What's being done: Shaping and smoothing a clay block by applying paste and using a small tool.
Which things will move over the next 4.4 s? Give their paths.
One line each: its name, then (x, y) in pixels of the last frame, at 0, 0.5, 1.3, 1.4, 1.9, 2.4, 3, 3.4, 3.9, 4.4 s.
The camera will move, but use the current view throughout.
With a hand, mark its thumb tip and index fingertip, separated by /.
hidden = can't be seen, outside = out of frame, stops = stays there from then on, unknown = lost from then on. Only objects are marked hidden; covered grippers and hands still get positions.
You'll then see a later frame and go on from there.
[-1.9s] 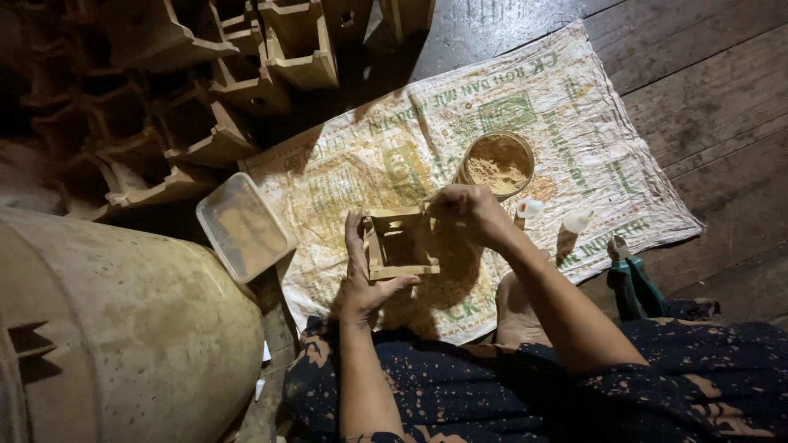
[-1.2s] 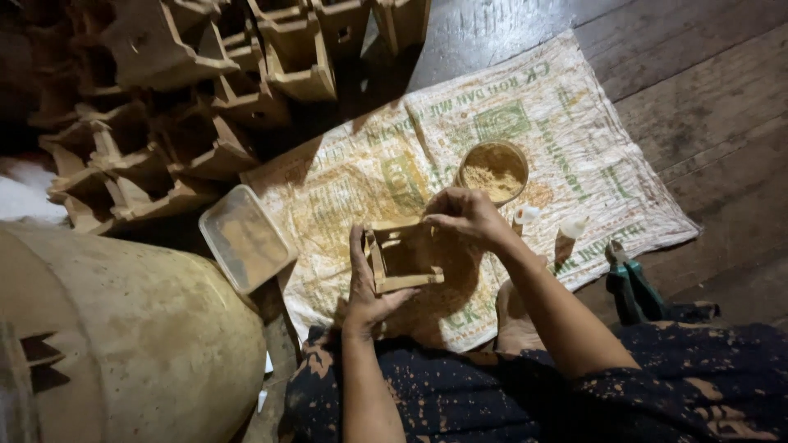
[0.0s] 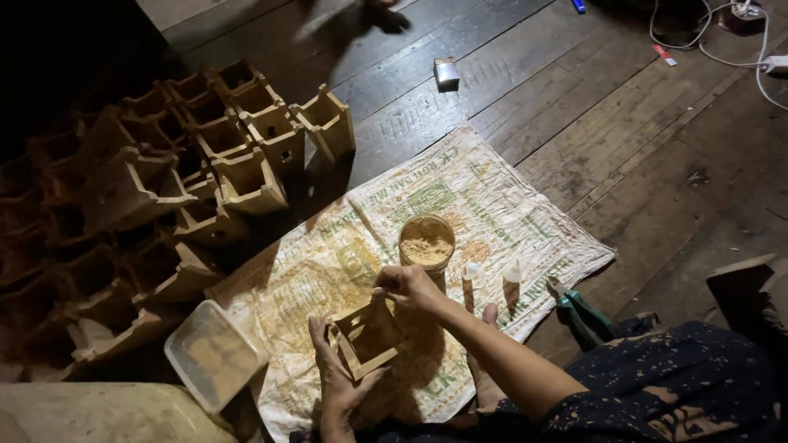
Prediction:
hollow square wooden holder: (364, 338) (369, 333) (360, 324) (358, 328) (350, 348) (344, 352) (338, 361) (338, 368) (356, 383) (368, 380)
left hand: (387, 371)/(309, 321) (370, 432)/(308, 388) (377, 351)/(307, 314) (378, 352)/(304, 318) (378, 371)/(295, 342) (369, 374)/(286, 352) (368, 375)/(284, 367) (379, 385)/(291, 377) (390, 398)/(302, 389) (401, 419)/(315, 385)
right hand: (374, 290)/(377, 291) (371, 292)/(378, 288) (432, 315)/(429, 297) (428, 328)/(423, 303) (438, 336)/(434, 317) (463, 312)/(462, 292) (483, 376)/(479, 330) (445, 377)/(432, 367) (428, 246)/(429, 249) (418, 251)/(427, 253)

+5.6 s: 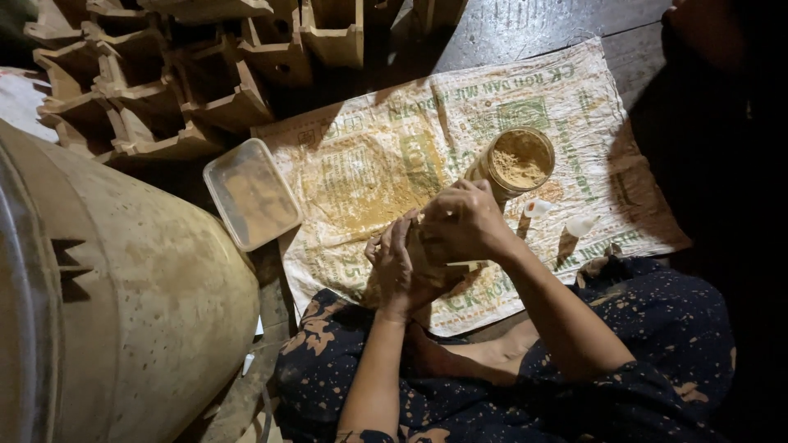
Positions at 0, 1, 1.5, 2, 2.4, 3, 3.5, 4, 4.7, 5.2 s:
hollow square wooden holder: (427, 252) (439, 245) (443, 243) (414, 230) (406, 231) (414, 232) (413, 232) (413, 233) (417, 228) (420, 227)
left hand: (417, 244)/(405, 213) (439, 268)/(401, 214) (397, 265)/(399, 219) (435, 263)/(357, 209) (429, 261)/(349, 205) (371, 254)/(363, 208) (427, 255)/(361, 201) (432, 264)/(370, 206) (410, 236)/(360, 200) (403, 233)/(378, 204)
right hand: (422, 227)/(429, 224) (414, 219)/(422, 203) (443, 173)/(440, 176) (502, 175)/(512, 178) (495, 201)/(494, 204) (459, 247)/(466, 247) (460, 248)/(452, 240) (451, 248)/(452, 237) (522, 174)/(526, 182) (427, 259)/(430, 262)

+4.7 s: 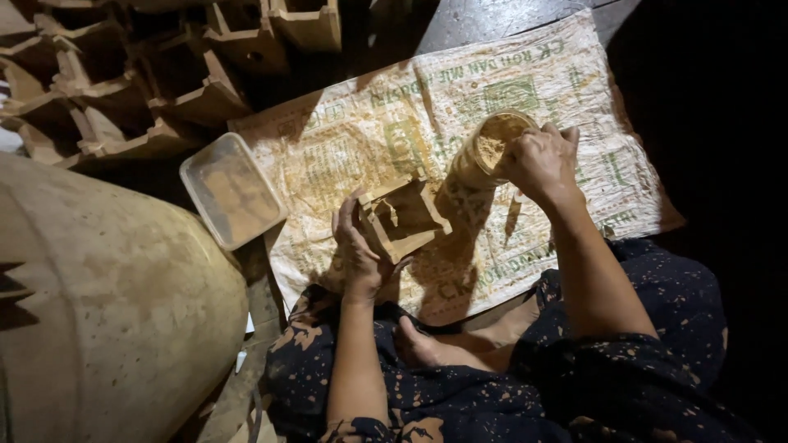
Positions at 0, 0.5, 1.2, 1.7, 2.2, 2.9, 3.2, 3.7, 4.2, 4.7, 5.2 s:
small white glue bottle with pointed nozzle: (571, 210) (571, 210) (571, 210) (571, 210) (571, 210) (571, 210) (571, 210) (571, 210) (571, 210) (571, 210) (589, 213)
left hand: (397, 228)/(344, 194) (390, 224)/(362, 197) (405, 228)/(362, 200) (368, 232)/(356, 192) (411, 234)/(358, 194) (409, 248)/(356, 201) (370, 229)/(355, 192) (393, 223)/(371, 188) (373, 218)/(356, 189) (404, 297)/(346, 204) (410, 285)/(345, 206)
right hand: (508, 156)/(513, 165) (415, 250)/(418, 252) (417, 258)/(401, 253) (468, 177)/(478, 174) (509, 154)/(512, 160) (454, 220)/(455, 215) (457, 220)/(450, 217) (451, 221)/(445, 223) (477, 227)/(471, 216) (578, 246)/(599, 219) (580, 207)/(588, 211)

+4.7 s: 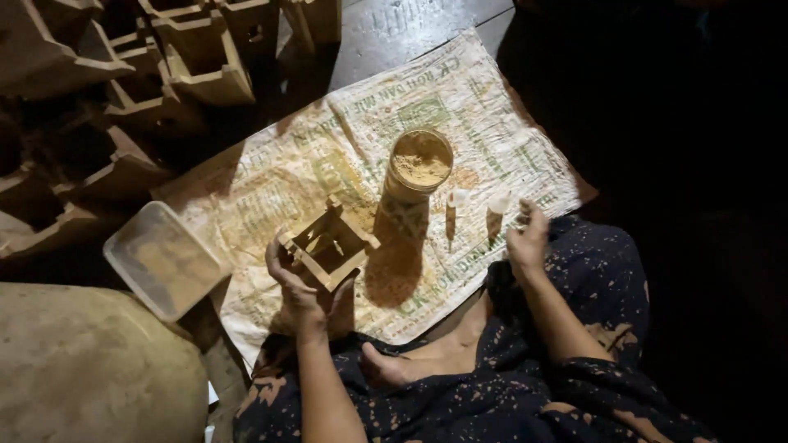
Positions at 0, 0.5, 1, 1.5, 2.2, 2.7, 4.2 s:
hollow square wooden holder: (330, 245) (328, 250) (328, 248) (325, 247) (332, 244) (331, 244) (346, 245)
small white glue bottle with pointed nozzle: (499, 202) (513, 198) (423, 239) (407, 249) (403, 252) (402, 252) (387, 213)
left hand: (356, 323)/(278, 246) (358, 309)/(278, 249) (362, 272)/(278, 245) (356, 268)/(273, 247) (364, 270)/(278, 241) (361, 268)/(278, 239) (351, 266)/(293, 238)
right hand: (512, 230)/(523, 201) (505, 194)/(513, 196) (421, 245)/(420, 229) (407, 247)/(404, 240) (403, 250)/(398, 244) (401, 251)/(396, 244) (383, 219)/(381, 204)

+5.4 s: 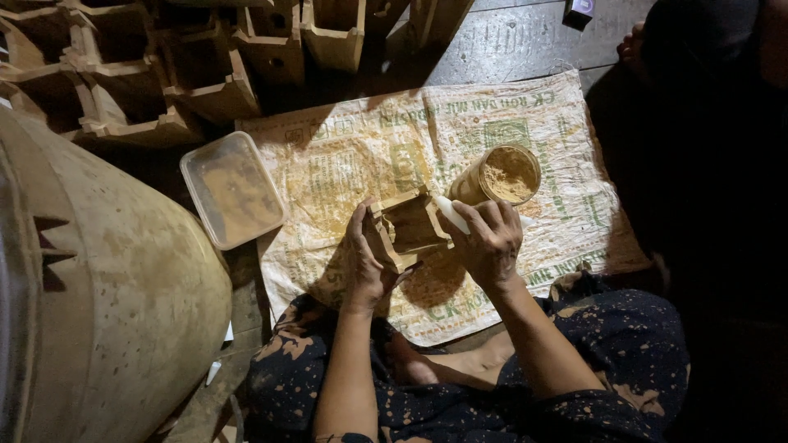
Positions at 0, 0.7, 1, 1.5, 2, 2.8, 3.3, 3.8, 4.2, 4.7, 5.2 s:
hollow square wooden holder: (409, 228) (413, 231) (414, 232) (413, 229) (412, 229) (365, 240) (369, 231) (372, 223) (384, 236) (395, 231) (393, 233)
small white glue bottle with pointed nozzle: (452, 214) (448, 219) (425, 227) (417, 233) (417, 233) (416, 226) (457, 213) (452, 230) (452, 259) (434, 270) (419, 276)
left hand: (370, 246)/(368, 203) (411, 252)/(373, 201) (401, 252)/(372, 208) (411, 256)/(377, 202) (411, 261)/(375, 201) (335, 220)/(346, 215) unknown
right hand: (441, 216)/(454, 207) (447, 217)/(451, 210) (426, 231)/(428, 219) (419, 232)/(416, 224) (421, 230)/(416, 225) (426, 223)/(427, 222) (457, 216)/(467, 210) (450, 234)/(467, 225) (448, 267)/(458, 247) (433, 273)/(433, 259) (423, 275)/(419, 265)

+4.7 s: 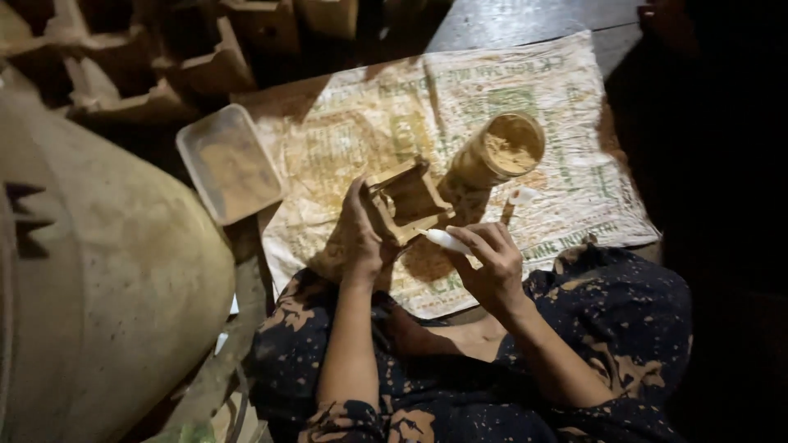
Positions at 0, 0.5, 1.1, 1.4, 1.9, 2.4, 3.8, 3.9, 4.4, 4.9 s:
hollow square wooden holder: (408, 202) (407, 203) (406, 207) (407, 205) (399, 206) (404, 203) (387, 188) (386, 188) (392, 185) (372, 209)
small white glue bottle with pointed nozzle: (449, 241) (434, 247) (430, 248) (444, 241) (474, 222) (527, 210) (396, 172) (394, 171) (427, 162) (582, 202)
left hand: (389, 218)/(361, 179) (389, 212)/(362, 179) (376, 208)/(368, 177) (392, 213)/(367, 181) (389, 214)/(354, 185) (401, 227)/(358, 180) (414, 222)/(352, 170) (414, 222)/(352, 171) (415, 218)/(352, 169) (399, 231)/(356, 181)
right hand: (448, 244)/(448, 229) (438, 246)/(434, 236) (431, 247)/(431, 236) (446, 240)/(447, 231) (471, 223)/(475, 212) (512, 214)/(532, 202) (412, 177)/(400, 160) (413, 183)/(399, 161) (433, 166)/(437, 150) (568, 195)/(588, 199)

